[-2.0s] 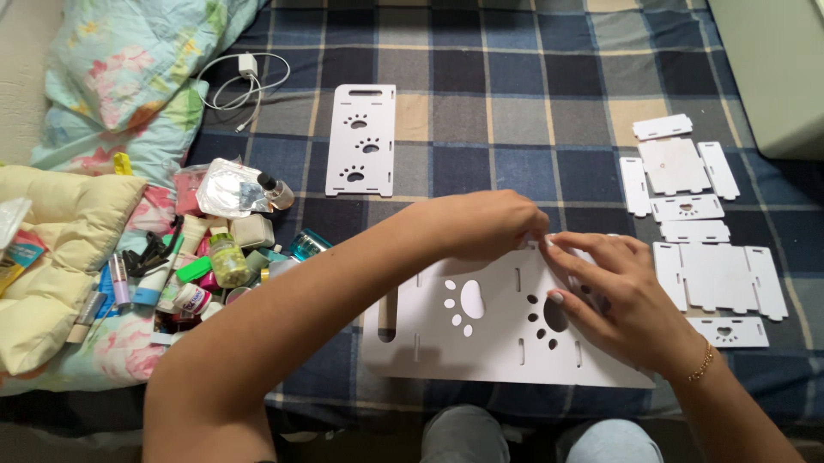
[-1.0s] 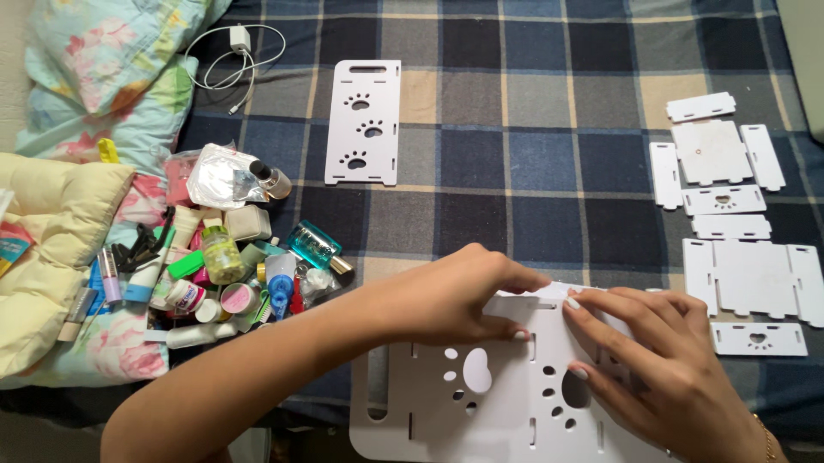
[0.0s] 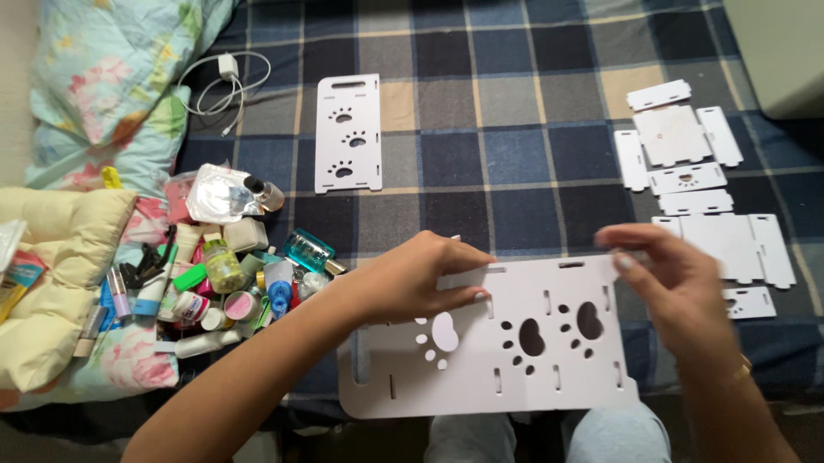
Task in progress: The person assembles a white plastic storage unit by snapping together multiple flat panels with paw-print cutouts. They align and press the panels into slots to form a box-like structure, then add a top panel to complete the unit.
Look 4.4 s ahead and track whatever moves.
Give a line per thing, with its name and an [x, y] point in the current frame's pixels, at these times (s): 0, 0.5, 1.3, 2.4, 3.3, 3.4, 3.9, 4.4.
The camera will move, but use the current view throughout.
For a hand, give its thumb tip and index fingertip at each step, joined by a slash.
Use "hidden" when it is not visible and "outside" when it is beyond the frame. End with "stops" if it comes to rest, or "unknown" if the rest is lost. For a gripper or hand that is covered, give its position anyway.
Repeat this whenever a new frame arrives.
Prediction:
white paw-print side panel: [487, 337] [478, 342] [477, 335] [492, 308] [491, 288] [486, 286] [496, 293] [501, 322]
white storage unit frame with shelves: hidden hidden hidden [542, 382] [527, 378] [514, 373] [511, 371] [494, 375]
left hand: [487, 298]/[501, 274] [560, 304]/[560, 261] [554, 264]/[547, 261] [620, 374]/[615, 275] [597, 295]/[578, 232] [578, 305]/[573, 235] [556, 356]/[577, 245] [556, 353]/[584, 245]
right hand: [616, 259]/[607, 239] [591, 270]/[576, 270] [572, 251]/[565, 255] [598, 362]/[601, 338] [550, 405]/[576, 379] [546, 381]/[563, 362] [562, 365]/[558, 360] [599, 425]/[614, 386]

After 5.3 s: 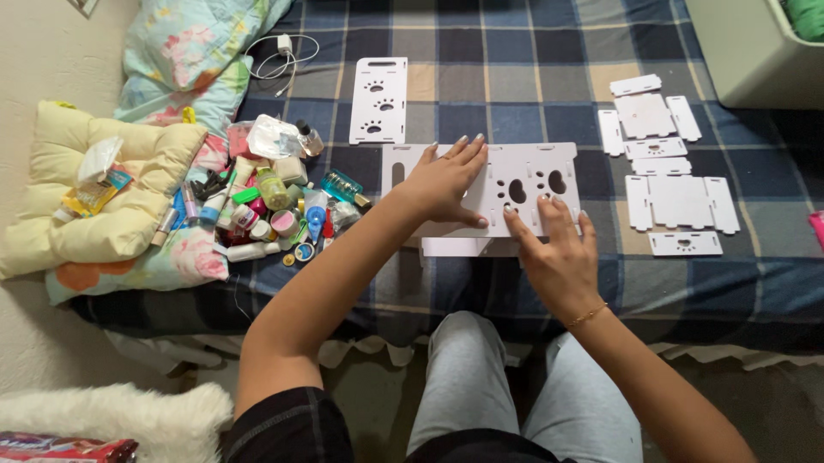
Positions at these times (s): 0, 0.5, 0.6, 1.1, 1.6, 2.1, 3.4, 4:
white paw-print side panel: [480, 190] [482, 189] [481, 192] [475, 189] [471, 187] [475, 183] [474, 179] [475, 163]
white storage unit frame with shelves: [474, 247] [474, 247] [474, 247] [476, 243] [453, 245] [454, 245] [498, 236] [496, 232]
left hand: [482, 230]/[483, 144] [375, 197]/[346, 185] [389, 205]/[390, 197] [426, 229]/[424, 222] [416, 224]/[417, 211] [419, 223]/[424, 214] [385, 158]/[365, 118] [415, 159]/[404, 121]
right hand: [520, 238]/[507, 211] [534, 246]/[514, 214] [531, 247]/[513, 216] [476, 256]/[472, 202] [456, 233]/[421, 216] [451, 234]/[422, 214] [401, 221]/[404, 201] [406, 219]/[413, 196]

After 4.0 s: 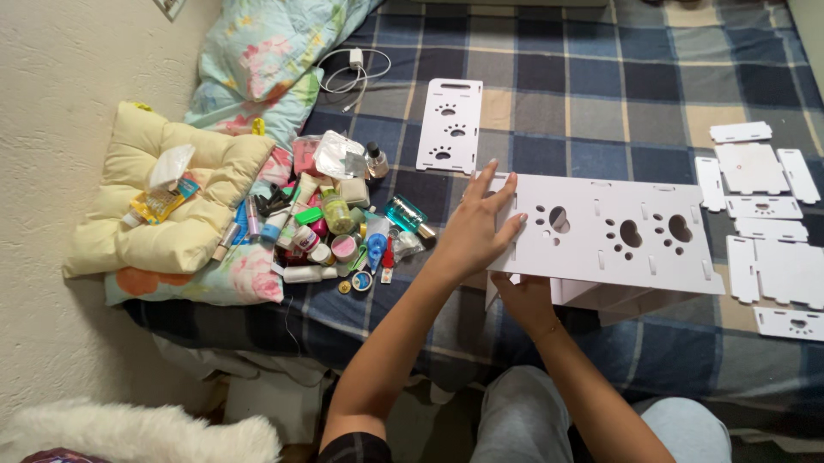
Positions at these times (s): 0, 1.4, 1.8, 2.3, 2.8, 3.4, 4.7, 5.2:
white paw-print side panel: [596, 231] [593, 247] [596, 248] [601, 241] [596, 264] [598, 270] [595, 258] [592, 249]
white storage unit frame with shelves: [592, 296] [596, 318] [607, 325] [590, 308] [474, 239] [474, 243] [470, 246] [471, 237]
left hand: [525, 219]/[514, 176] [511, 269]/[501, 239] [509, 266]/[500, 238] [488, 191]/[478, 170] [488, 226]/[491, 205] [489, 224]/[495, 214] [497, 271]/[503, 239] [510, 282]/[513, 238]
right hand: [494, 272]/[503, 247] [514, 287]/[518, 270] [505, 293]/[514, 273] [539, 193]/[533, 176] [518, 213]/[512, 203] [521, 225]/[516, 217] [522, 210]/[539, 213] [517, 206]/[528, 192]

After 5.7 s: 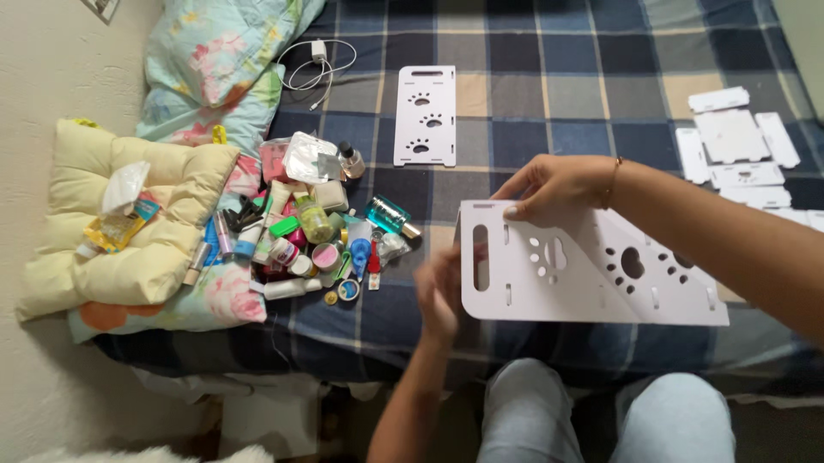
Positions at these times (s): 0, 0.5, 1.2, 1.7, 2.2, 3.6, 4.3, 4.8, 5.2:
white paw-print side panel: [590, 264] [586, 264] [569, 259] [589, 254] [575, 251] [576, 243] [566, 223] [576, 167] [580, 159]
white storage unit frame with shelves: [458, 264] hidden hidden [576, 314] [576, 314] [576, 314] [554, 282] [559, 241] [571, 265]
left hand: [436, 262]/[467, 241] [465, 217]/[450, 197] [459, 212]/[446, 197] [469, 200]/[456, 187] [577, 279]/[548, 194] [600, 291]/[557, 200] [503, 338]/[473, 312] [495, 338]/[487, 322] [510, 315]/[500, 296]
right hand: [505, 216]/[487, 209] [500, 214]/[487, 211] [490, 214]/[487, 210] [546, 172]/[532, 141] [622, 279]/[644, 208] [669, 299]/[708, 206] [603, 318]/[613, 306] [628, 326]/[634, 330] [647, 309]/[644, 311]

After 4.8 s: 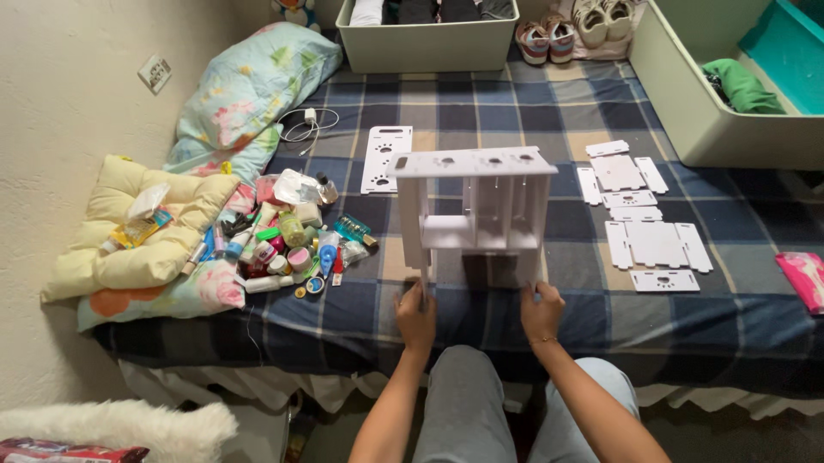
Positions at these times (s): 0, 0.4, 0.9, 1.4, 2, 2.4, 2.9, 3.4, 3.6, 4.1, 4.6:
white paw-print side panel: [471, 162] [470, 154] [470, 149] [467, 153] [465, 151] [465, 150] [464, 146] [469, 143] [470, 141] [463, 140] [468, 152]
white storage unit frame with shelves: [472, 221] [478, 232] [478, 226] [475, 232] [476, 226] [474, 203] [471, 191] [471, 186] [470, 184] [463, 185] [470, 199]
left hand: [429, 296]/[423, 283] [434, 266]/[427, 253] [434, 273]/[428, 259] [437, 250]/[423, 236] [433, 242]/[426, 221] [434, 216]/[429, 197] [430, 204]/[429, 183] [430, 191]/[429, 173] [427, 189]/[427, 171] [462, 225]/[447, 214] [466, 247]/[460, 247]
right hand: [527, 282]/[534, 287] [535, 264]/[537, 269] [529, 269]/[531, 262] [539, 244]/[539, 240] [524, 249]/[523, 228] [520, 218]/[517, 201] [514, 203]/[512, 186] [511, 198]/[510, 182] [511, 196]/[510, 180] [513, 199]/[522, 195] [518, 222]/[517, 214]

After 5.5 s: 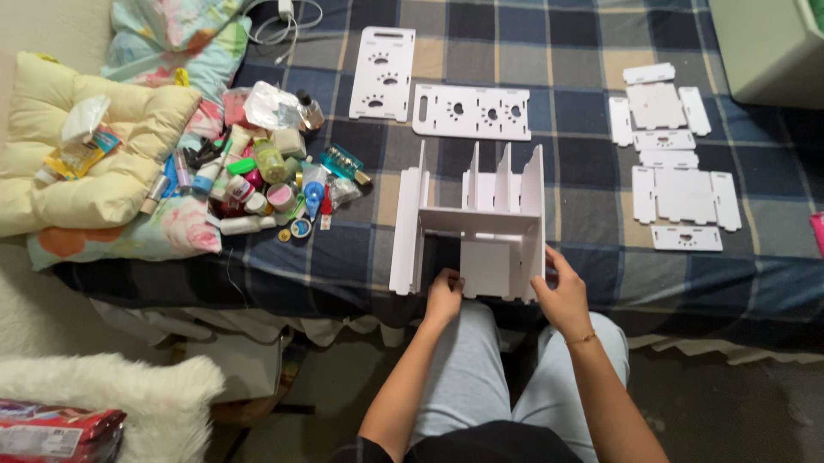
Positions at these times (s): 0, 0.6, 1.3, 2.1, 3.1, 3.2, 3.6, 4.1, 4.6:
white storage unit frame with shelves: [474, 221] [480, 219] [478, 211] [476, 210] [477, 209] [479, 204] [479, 202] [484, 199] [477, 208]
left hand: [462, 278]/[458, 274] [472, 290]/[464, 285] [447, 206]/[450, 207] [450, 212]/[448, 215] [480, 155]/[451, 115] [480, 157]/[464, 115] [470, 160]/[463, 136] [493, 146]/[498, 105] [508, 161]/[502, 136]
right hand: [535, 276]/[545, 243] [544, 261]/[545, 231] [541, 255]/[543, 224] [537, 253]/[540, 222] [536, 261]/[541, 228] [536, 256]/[542, 224] [538, 246]/[545, 217] [540, 251]/[545, 221] [537, 259]/[548, 213]

